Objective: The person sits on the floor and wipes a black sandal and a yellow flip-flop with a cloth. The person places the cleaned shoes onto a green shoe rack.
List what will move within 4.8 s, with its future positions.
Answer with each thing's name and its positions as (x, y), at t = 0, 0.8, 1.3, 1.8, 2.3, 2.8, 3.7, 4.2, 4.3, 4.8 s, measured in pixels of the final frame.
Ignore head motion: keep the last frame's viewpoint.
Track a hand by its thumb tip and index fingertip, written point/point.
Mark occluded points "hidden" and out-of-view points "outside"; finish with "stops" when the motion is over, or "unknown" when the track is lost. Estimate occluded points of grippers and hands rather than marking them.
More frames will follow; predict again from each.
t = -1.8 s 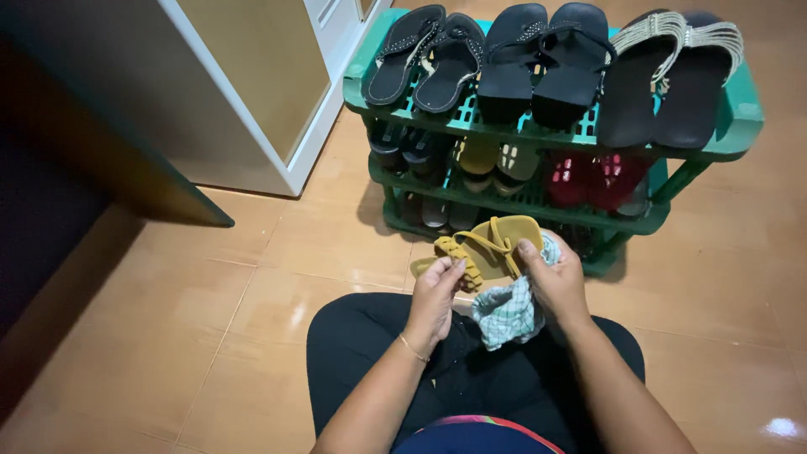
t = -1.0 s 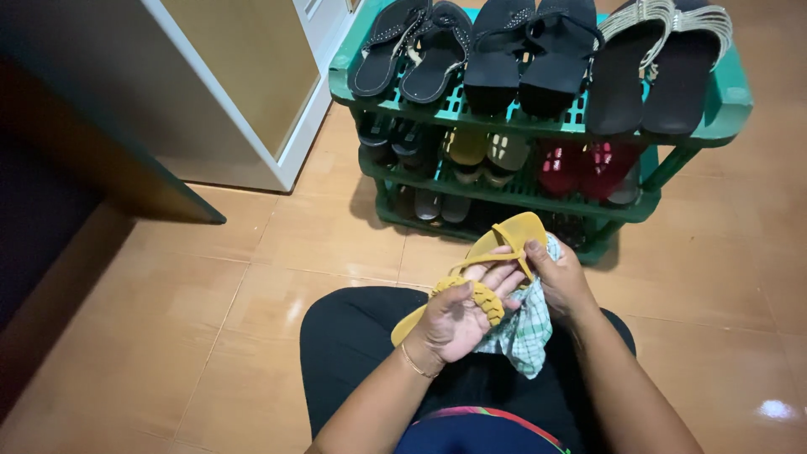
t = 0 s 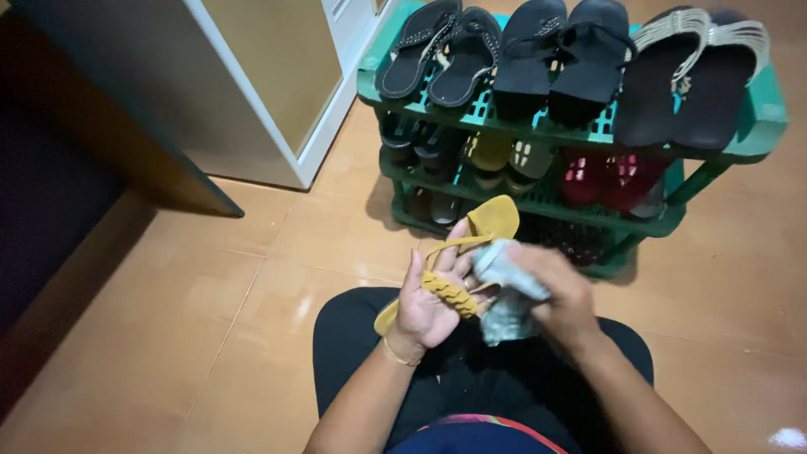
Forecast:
yellow flip-flop with braided strap: (454, 265) (497, 254) (481, 280) (453, 243) (456, 239) (462, 240) (475, 228) (437, 213) (447, 205) (427, 216)
light blue checked cloth: (508, 290) (545, 283) (534, 293) (478, 288) (471, 284) (475, 261) (494, 243) (466, 284) (475, 267) (509, 326)
left hand: (413, 249)/(467, 223) (449, 260)/(495, 240) (478, 321)/(485, 292) (464, 265)/(473, 250) (453, 247)/(465, 242) (473, 266)/(468, 241) (472, 256)/(477, 226) (413, 222)/(441, 215) (438, 234)/(464, 249) (427, 225)/(434, 231)
right hand: (513, 280)/(510, 257) (536, 223)/(546, 210) (511, 209)/(520, 201) (476, 314)/(468, 289) (471, 288)/(460, 262) (474, 282)/(465, 273) (470, 244)/(469, 202) (473, 304)/(458, 274) (475, 290)/(469, 258) (524, 309)/(512, 283)

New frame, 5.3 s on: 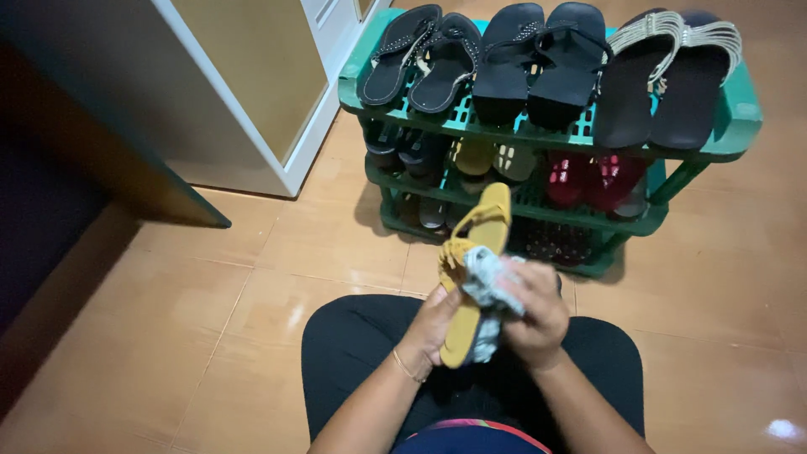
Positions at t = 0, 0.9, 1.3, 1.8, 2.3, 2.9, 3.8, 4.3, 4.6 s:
yellow flip-flop with braided strap: (472, 271) (478, 298) (467, 278) (439, 241) (430, 245) (459, 272) (458, 302) (429, 247) (417, 244)
light blue checked cloth: (492, 290) (523, 248) (521, 238) (477, 262) (513, 311) (461, 262) (493, 249) (453, 273) (459, 301)
left hand: (470, 287)/(487, 285) (466, 322)/(465, 295) (466, 306)/(463, 286) (441, 242)/(464, 240) (455, 291)/(418, 223) (453, 267)/(458, 252) (462, 307)/(480, 311) (438, 257)/(457, 254) (413, 238)/(437, 227)
right hand: (505, 296)/(500, 279) (539, 247)/(515, 225) (543, 251)/(518, 227) (487, 286)/(475, 255) (530, 283)/(523, 255) (473, 303)/(448, 280) (510, 255)/(489, 235) (462, 306)/(444, 286) (473, 328)/(458, 316)

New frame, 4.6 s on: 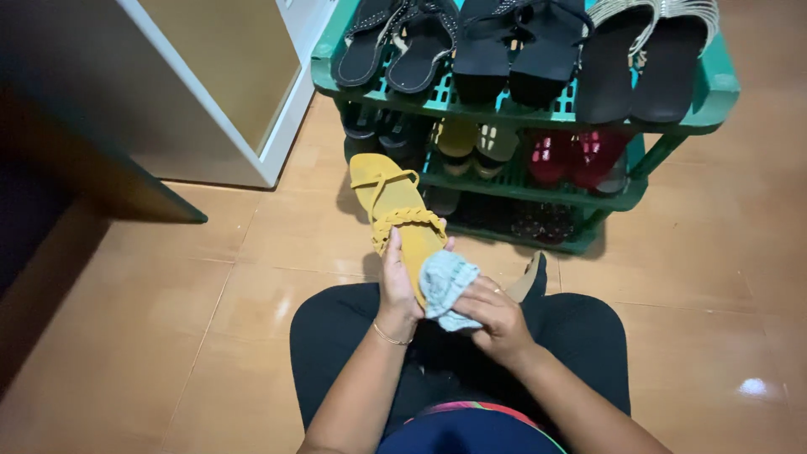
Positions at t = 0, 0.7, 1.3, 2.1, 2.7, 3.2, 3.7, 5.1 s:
yellow flip-flop with braided strap: (402, 232) (522, 205) (519, 146) (515, 140) stops
light blue checked cloth: (448, 288) (537, 309) (540, 214) (593, 252) (593, 234) (501, 249) (491, 207) (501, 228)
left hand: (398, 226)/(422, 214) (507, 224)/(500, 207) (502, 150)/(500, 152) (540, 201)/(523, 189) (554, 208)/(542, 196) (451, 174)/(438, 170) (461, 151)/(457, 145) (473, 185)/(464, 176)
right hand: (463, 314)/(448, 302) (520, 243)/(526, 251) (553, 173)/(556, 161) (589, 202)/(612, 193) (581, 192)/(605, 211) (525, 188)/(519, 190) (529, 160)/(531, 166) (501, 175)/(517, 175)

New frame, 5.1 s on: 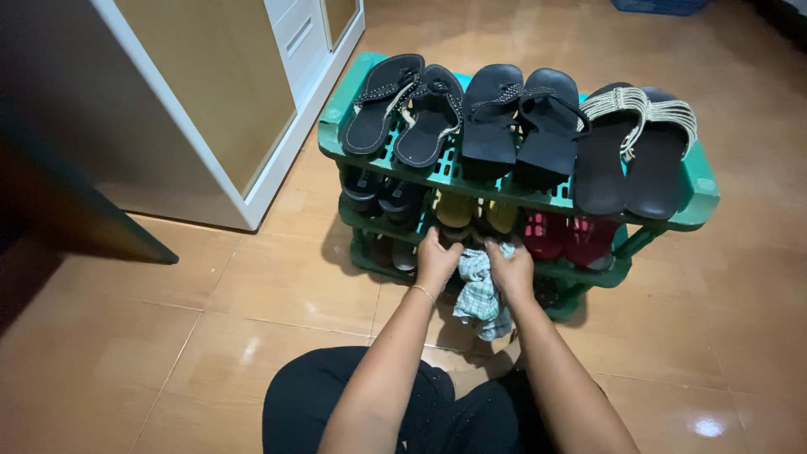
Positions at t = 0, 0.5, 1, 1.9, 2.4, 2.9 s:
light blue checked cloth: (483, 293) (421, 299) (432, 293) (608, 226) (571, 218) (518, 272)
left hand: (456, 247)/(448, 237) (373, 232)/(352, 212) (370, 226)/(344, 205) (484, 164)/(468, 132) (493, 170)/(468, 128) (467, 227)/(452, 191)
right hand: (485, 241)/(500, 241) (413, 250)/(425, 233) (423, 244)/(428, 224) (608, 205)/(616, 183) (558, 177)/(563, 154) (528, 236)/(530, 235)

